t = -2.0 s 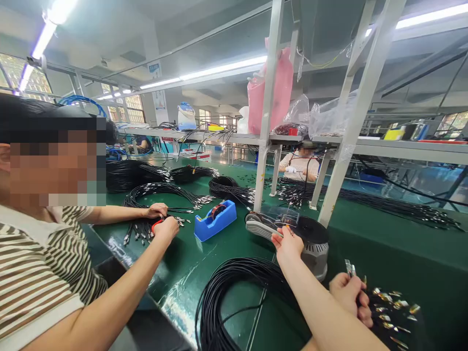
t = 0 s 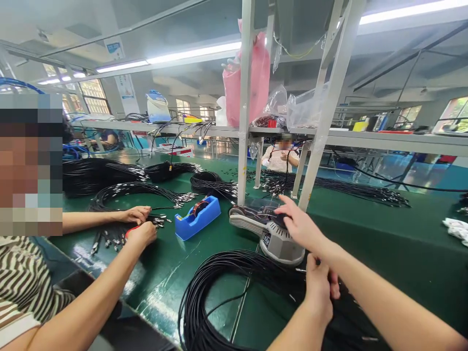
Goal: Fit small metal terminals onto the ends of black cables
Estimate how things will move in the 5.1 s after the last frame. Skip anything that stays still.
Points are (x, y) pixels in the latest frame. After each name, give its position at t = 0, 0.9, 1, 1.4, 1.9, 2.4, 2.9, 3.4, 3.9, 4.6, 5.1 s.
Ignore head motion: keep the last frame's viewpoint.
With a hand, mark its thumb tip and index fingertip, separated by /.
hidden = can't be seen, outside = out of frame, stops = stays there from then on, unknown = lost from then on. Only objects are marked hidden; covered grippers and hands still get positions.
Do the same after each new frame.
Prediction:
black cables with metal connector ends: (320, 259) (316, 246) (322, 249) (340, 266) (339, 267) (340, 269) (339, 264) (339, 261) (339, 261) (334, 263) (335, 263)
small piece of amber tape: hidden (333, 232) (346, 252) (356, 276) (350, 273) (348, 272) (345, 267) (345, 265) (344, 266) (339, 267) (344, 270)
left hand: (327, 250)/(325, 260) (323, 245)/(321, 254) (328, 249)/(325, 257) (351, 269)/(345, 273) (345, 275)/(345, 278) (344, 277)/(346, 281) (348, 267)/(342, 272) (351, 267)/(340, 269) (349, 271)/(335, 272) (340, 272)/(339, 277) (342, 274)/(337, 275)
right hand: (285, 220)/(276, 198) (334, 229)/(333, 235) (347, 246)/(349, 259) (353, 266)/(359, 283) (350, 266)/(359, 281) (349, 268)/(358, 282) (347, 265)/(351, 269) (349, 261)/(346, 270) (353, 263)/(338, 255) (346, 264)/(345, 271) (351, 266)/(341, 265)

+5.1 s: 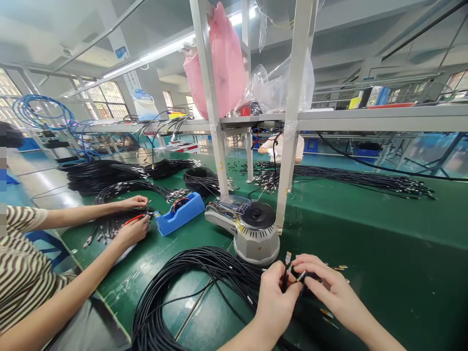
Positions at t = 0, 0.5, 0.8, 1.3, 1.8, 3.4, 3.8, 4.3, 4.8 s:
black cables with metal connector ends: (291, 270) (291, 273) (294, 275) (289, 272) (287, 268) (293, 277) (295, 278) (303, 274) (289, 274)
small piece of amber tape: (300, 279) (301, 281) (301, 287) (298, 279) (297, 272) (303, 283) (305, 287) (313, 274) hidden
left hand: (299, 283)/(292, 284) (298, 281)/(292, 280) (298, 289)/(297, 293) (302, 281)/(293, 288) (296, 277)/(290, 277) (301, 280)/(301, 295) (307, 286)/(303, 301) (313, 285)/(312, 303) (287, 277)/(299, 285)
right hand: (306, 275)/(297, 274) (304, 274)/(299, 281) (303, 277)/(301, 291) (302, 276)/(304, 292) (310, 261)/(299, 249) (307, 276)/(304, 285) (307, 278)/(308, 292) unknown

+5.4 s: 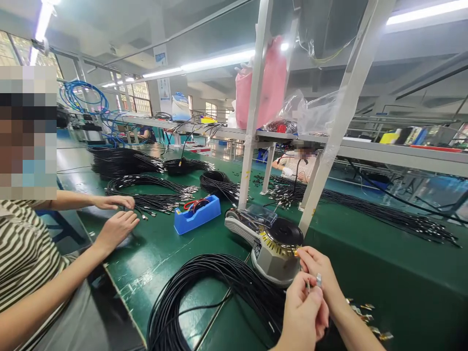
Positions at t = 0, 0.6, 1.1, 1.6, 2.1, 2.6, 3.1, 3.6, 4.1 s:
black cables with metal connector ends: (314, 285) (322, 292) (328, 298) (328, 299) (322, 292) (325, 292) (326, 293) (328, 295) (333, 298)
small piece of amber tape: (297, 253) (332, 300) (332, 300) (332, 299) (325, 295) (327, 291) (329, 294) (330, 294) (335, 297)
left hand: (320, 282)/(317, 289) (332, 293)/(323, 294) (337, 298)/(329, 304) (339, 299)/(330, 305) (320, 283)/(317, 297) (336, 301)/(323, 296) (335, 298)/(321, 300) (333, 297)/(329, 306) (340, 304)/(339, 315)
right hand: (296, 248)/(300, 260) (338, 294)/(340, 318) (337, 298)/(343, 328) (335, 296)/(343, 326) (328, 295)/(328, 318) (344, 294)/(332, 288) (334, 291)/(331, 302) (333, 292)/(329, 304) (338, 293)/(341, 307)

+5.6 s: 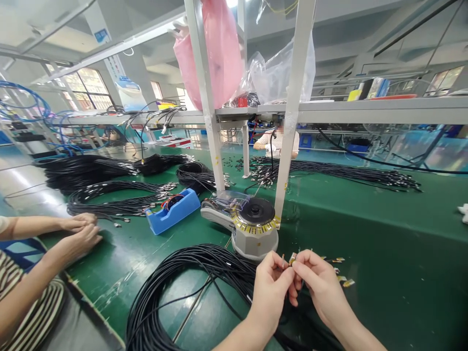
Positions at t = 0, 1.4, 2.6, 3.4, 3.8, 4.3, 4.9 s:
black cables with metal connector ends: (290, 262) (293, 264) (293, 269) (284, 258) (283, 253) (283, 253) (291, 260)
small piece of amber tape: (292, 261) (295, 263) (296, 272) hidden hidden hidden hidden
small piece of amber tape: hidden hidden hidden (274, 222) (277, 222) (286, 220) (296, 246)
left hand: (296, 265)/(284, 269) (297, 266)/(295, 279) (296, 269)/(298, 288) (281, 252)/(289, 261) (285, 253)/(287, 258) (288, 254)/(284, 260) (296, 261)/(291, 269)
right hand: (292, 260)/(298, 272) (296, 258)/(295, 270) (301, 267)/(300, 281) (288, 216)/(288, 220) (272, 212)/(276, 219) (287, 216)/(290, 230) (292, 255)/(297, 249)

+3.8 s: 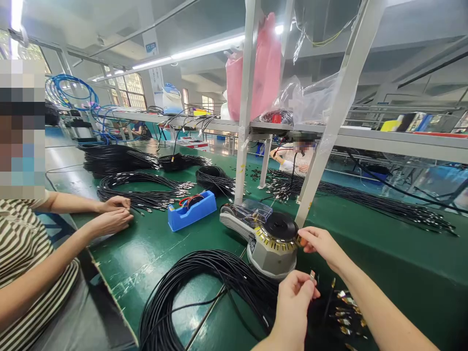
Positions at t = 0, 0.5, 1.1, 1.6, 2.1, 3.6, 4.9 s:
black cables with metal connector ends: (312, 278) (312, 278) (321, 288) (321, 294) (319, 295) (320, 284) (317, 283)
small piece of amber tape: (302, 242) (317, 242) (328, 273) (331, 278) (330, 278) (327, 267) (319, 289)
left hand: (316, 278)/(315, 284) (318, 280)/(312, 286) (328, 290)/(320, 298) (319, 299)/(319, 313) (317, 299)/(312, 311) (317, 284)/(314, 294) (316, 287)/(314, 292)
right hand: (297, 231)/(299, 238) (320, 238)/(321, 254) (324, 282)/(328, 277) (324, 285)/(331, 281) (325, 286)/(331, 284) (331, 285)/(327, 269) (320, 283)/(319, 292)

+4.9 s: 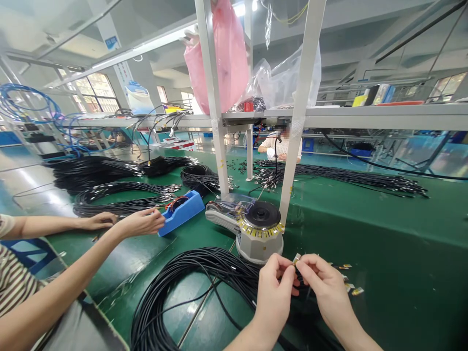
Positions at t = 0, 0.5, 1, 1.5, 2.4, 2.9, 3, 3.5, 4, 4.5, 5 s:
black cables with metal connector ends: (295, 262) (290, 262) (285, 261) (292, 260) (294, 261) (297, 265) (301, 268) (298, 264) (305, 271) (304, 268) (299, 267)
left hand: (295, 265)/(294, 271) (289, 256)/(286, 272) (282, 254)/(282, 268) (296, 266)/(290, 269) (294, 263)/(291, 272) (299, 265)/(303, 280) (301, 267)/(307, 285) (298, 261)/(300, 278) (306, 270)/(308, 287) (306, 273)/(304, 282) (307, 275)/(296, 278)
right hand: (298, 262)/(298, 270) (293, 263)/(291, 274) (300, 258)/(294, 259) (297, 260)/(296, 268) (298, 259)/(300, 274) (300, 258)/(297, 266) (301, 259)/(293, 256) (307, 260)/(293, 259) (303, 267)/(304, 277) (306, 266)/(297, 265) (300, 262)/(295, 265)

